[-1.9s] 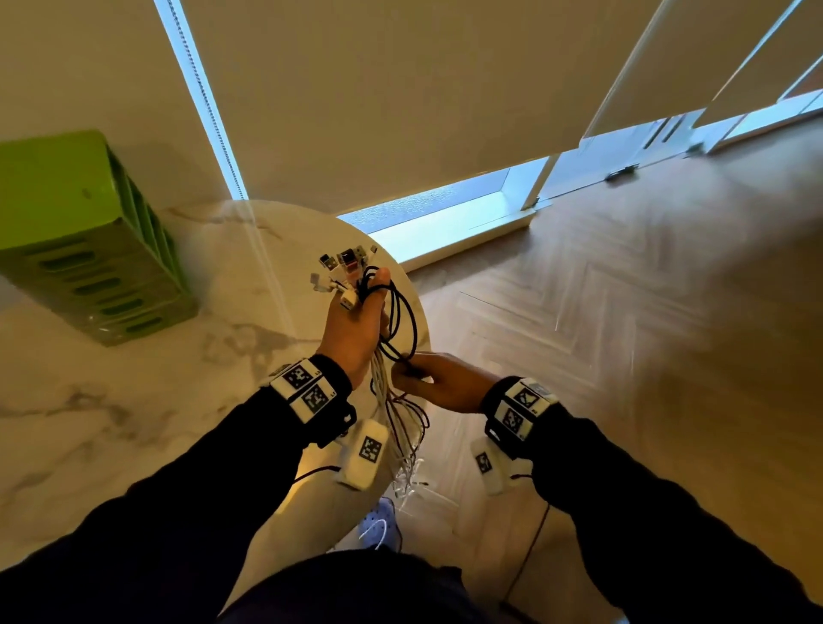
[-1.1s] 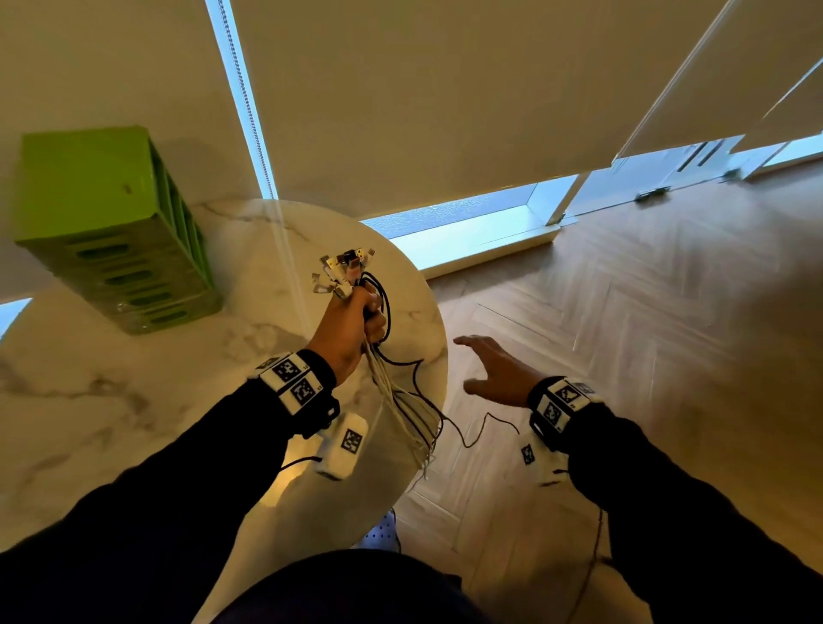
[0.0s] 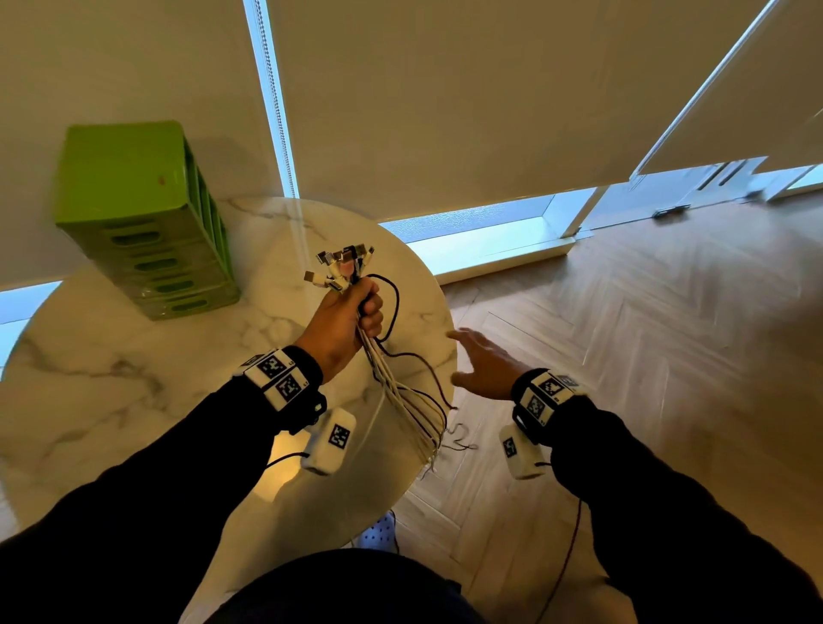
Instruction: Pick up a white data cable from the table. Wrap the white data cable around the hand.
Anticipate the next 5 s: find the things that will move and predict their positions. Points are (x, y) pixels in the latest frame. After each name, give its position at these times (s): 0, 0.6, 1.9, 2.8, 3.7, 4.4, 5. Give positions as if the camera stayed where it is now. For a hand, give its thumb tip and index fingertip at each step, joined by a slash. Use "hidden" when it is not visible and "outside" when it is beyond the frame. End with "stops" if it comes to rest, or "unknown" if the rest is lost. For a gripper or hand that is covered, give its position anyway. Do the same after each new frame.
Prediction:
bundle of white and black data cables: (370, 347) (370, 347) (346, 342) (293, 344) (31, 454) outside outside
left hand: (368, 282)/(372, 297) (366, 281)/(372, 297) (334, 274)/(357, 285) (292, 293)/(318, 304) (140, 452)/(141, 443) (16, 561)/outside outside
right hand: (449, 377)/(447, 332) (384, 355)/(379, 354) (391, 307)/(389, 321) (281, 384)/(296, 376) outside outside outside

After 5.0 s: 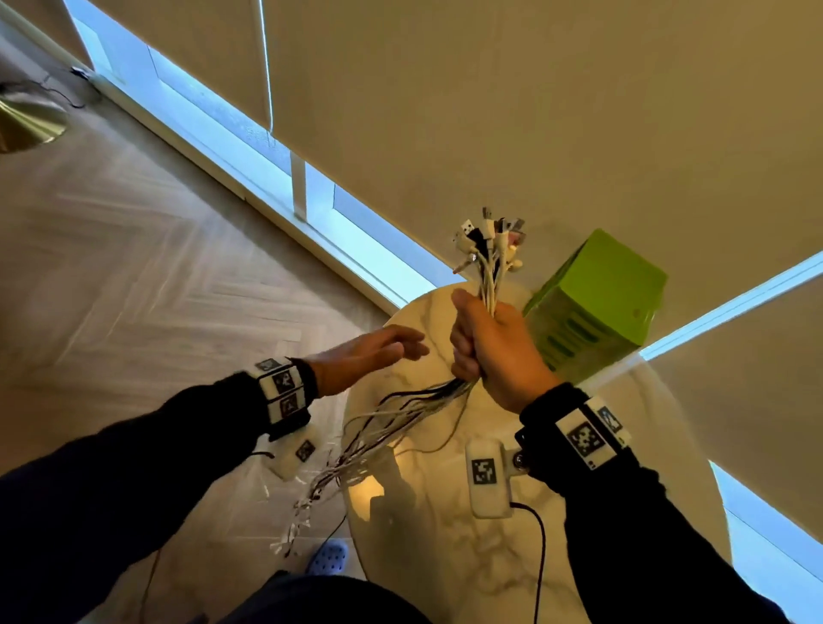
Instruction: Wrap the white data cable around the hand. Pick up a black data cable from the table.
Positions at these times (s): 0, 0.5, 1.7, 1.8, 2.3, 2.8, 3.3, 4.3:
bundle of white and black data cables: (463, 380) (486, 386) (573, 441) (572, 443) (556, 467) (564, 430) (531, 428) (559, 446)
left hand: (410, 348)/(422, 341) (533, 328)/(538, 319) (529, 461)/(511, 456) (532, 463)/(510, 450) (549, 452)/(521, 427) (486, 423)/(483, 433) (530, 395)/(555, 420) (571, 414)/(561, 432)
right hand: (458, 293)/(474, 340) (457, 362)/(471, 387) (547, 387)/(557, 420) (551, 392)/(550, 427) (549, 420)/(540, 459) (560, 445)/(554, 447) (503, 448)/(510, 441) (529, 446)/(514, 444)

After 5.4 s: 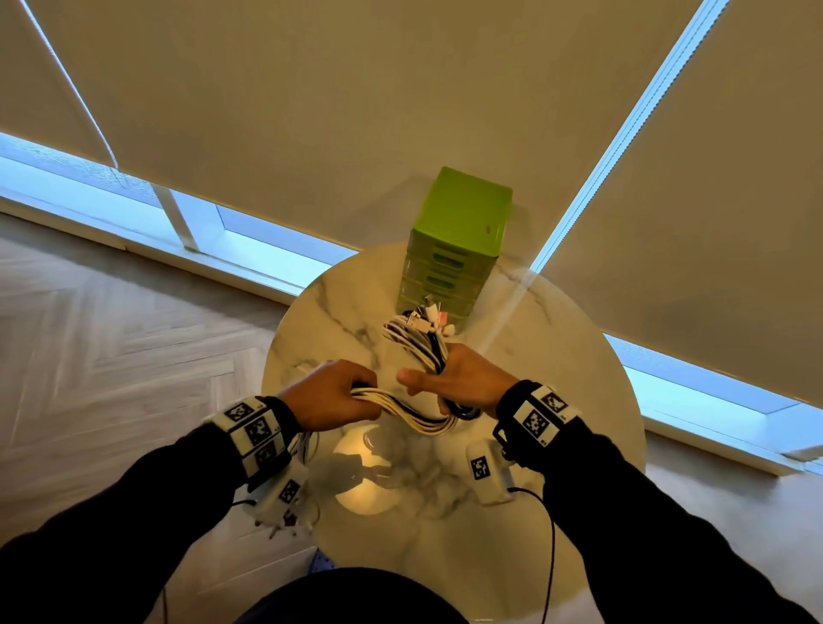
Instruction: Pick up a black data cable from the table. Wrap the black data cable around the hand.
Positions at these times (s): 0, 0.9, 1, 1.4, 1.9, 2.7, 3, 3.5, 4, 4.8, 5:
bundle of white and black data cables: (427, 367) (420, 345) (418, 346) (421, 343) (436, 335) (488, 313) (516, 303) (479, 319) (457, 345) (482, 351) (485, 353)
left hand: (380, 408)/(373, 411) (376, 319)/(391, 315) (385, 313)/(405, 306) (405, 306)/(427, 310) (442, 313)/(416, 271) (431, 386)/(433, 375) (419, 375)/(406, 350) (429, 345)/(435, 356) (435, 349)/(457, 358) (461, 375)/(457, 367) (431, 344)/(434, 326)
right hand: (393, 371)/(410, 387) (386, 360)/(389, 347) (380, 364)/(385, 339) (391, 376)/(392, 335) (414, 364)/(408, 347) (454, 317)/(457, 326) (481, 303)/(486, 309) (439, 325)/(446, 324) (431, 342)/(429, 334) (456, 368)/(449, 356) (459, 372)/(454, 363)

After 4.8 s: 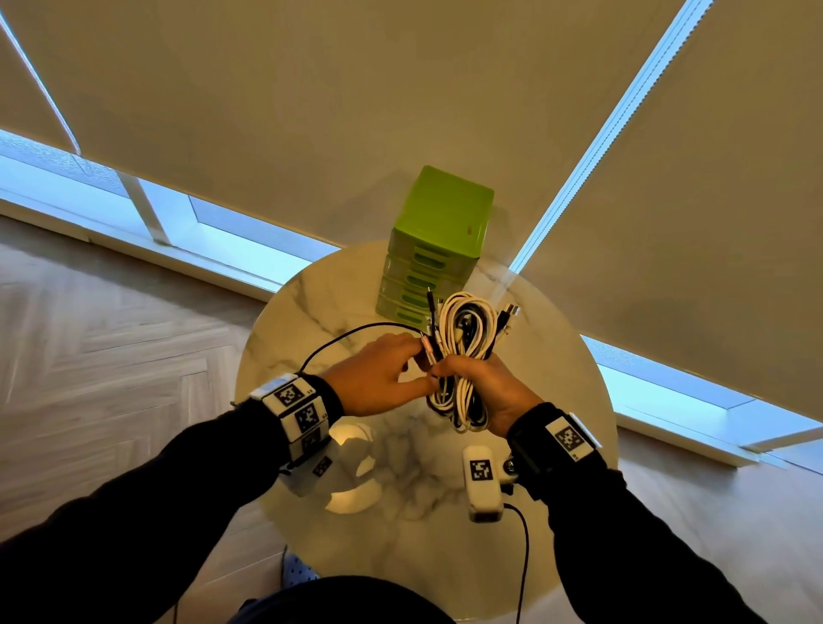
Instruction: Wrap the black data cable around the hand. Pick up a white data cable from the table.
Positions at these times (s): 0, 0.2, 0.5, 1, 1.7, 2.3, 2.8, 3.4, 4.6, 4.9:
bundle of white and black data cables: (462, 354) (465, 356) (461, 362) (442, 372) (489, 339) (480, 344) (442, 358) (436, 360) (440, 360) (435, 369)
left hand: (441, 378)/(437, 370) (411, 346)/(414, 328) (399, 318)/(407, 336) (414, 305)/(454, 330) (426, 378)/(440, 417) (414, 377)/(386, 390) (390, 300)/(415, 320) (399, 294)/(438, 307) (421, 334)/(431, 332) (425, 342)/(438, 344)
right hand: (436, 370)/(428, 359) (439, 374)/(434, 365) (431, 382)/(429, 367) (415, 392)/(413, 367) (458, 342)/(451, 343) (452, 352)/(439, 362) (416, 376)/(413, 350) (414, 378)/(419, 364) (403, 373)/(405, 348) (399, 384)/(403, 360)

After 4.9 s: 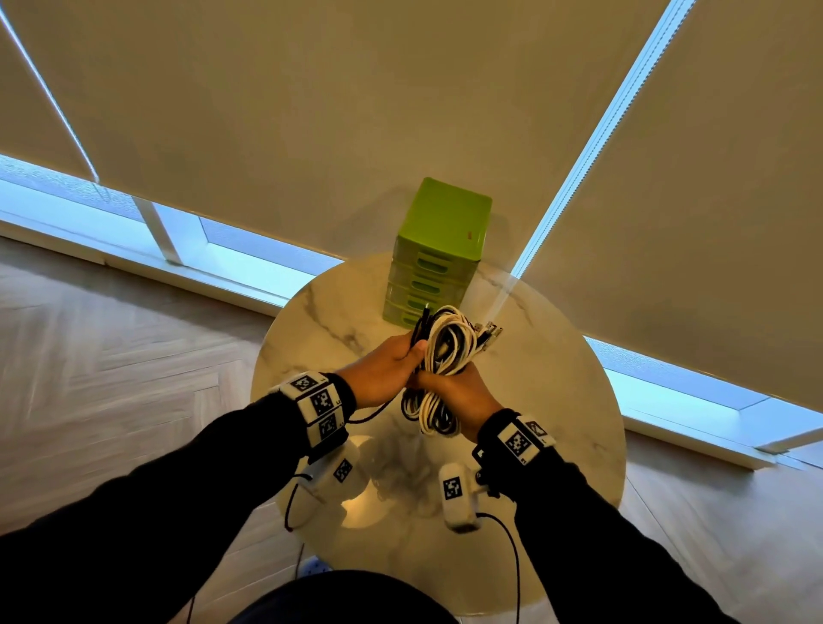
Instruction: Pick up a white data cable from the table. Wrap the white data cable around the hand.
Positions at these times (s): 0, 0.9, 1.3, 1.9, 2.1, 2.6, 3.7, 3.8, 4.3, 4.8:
bundle of white and black data cables: (442, 363) (458, 348) (473, 334) (498, 326) (462, 346) (445, 354) (482, 331) (482, 333) (480, 345) (453, 357)
left hand: (432, 336)/(444, 339) (419, 331)/(423, 330) (431, 336)/(426, 341) (438, 365)/(415, 373) (421, 354)/(391, 348) (410, 299)/(444, 312) (431, 366)/(434, 398) (432, 358)/(436, 395) (413, 382)/(395, 377) (411, 344)/(406, 347)
right hand: (408, 378)/(412, 356) (428, 362)/(429, 343) (443, 337)/(446, 326) (469, 324)/(459, 328) (441, 369)/(433, 362) (421, 376)/(418, 348) (452, 338)/(449, 338) (451, 334)/(445, 336) (458, 361)/(452, 356) (429, 374)/(430, 368)

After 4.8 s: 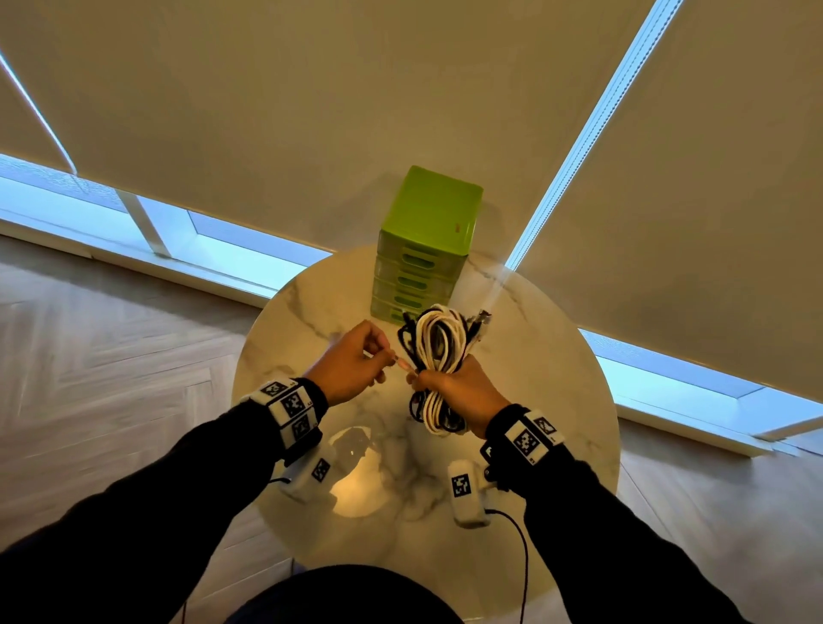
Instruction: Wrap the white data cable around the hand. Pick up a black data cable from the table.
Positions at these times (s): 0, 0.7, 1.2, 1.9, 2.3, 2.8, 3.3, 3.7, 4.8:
bundle of white and black data cables: (437, 362) (449, 348) (448, 352) (410, 352) (433, 366) (448, 359) (454, 377) (442, 393) (383, 339)
translucent plastic drawer with green handle: (391, 314) (391, 314) (391, 314) (391, 314) (391, 314) (407, 306) (403, 324) (394, 350) (376, 348)
left hand: (393, 348)/(388, 351) (398, 347)/(406, 347) (421, 356)/(425, 360) (441, 334)/(435, 317) (423, 324)/(428, 337) (399, 313)/(407, 318) (392, 345)/(403, 349) (381, 385)/(392, 389) (358, 372)/(358, 359)
right hand: (411, 380)/(413, 373) (422, 359)/(418, 346) (423, 363)/(420, 347) (392, 376)/(404, 346) (413, 383)/(414, 364) (429, 369)/(431, 359) (439, 394)/(438, 375) (422, 405)/(420, 387) (362, 346)/(374, 346)

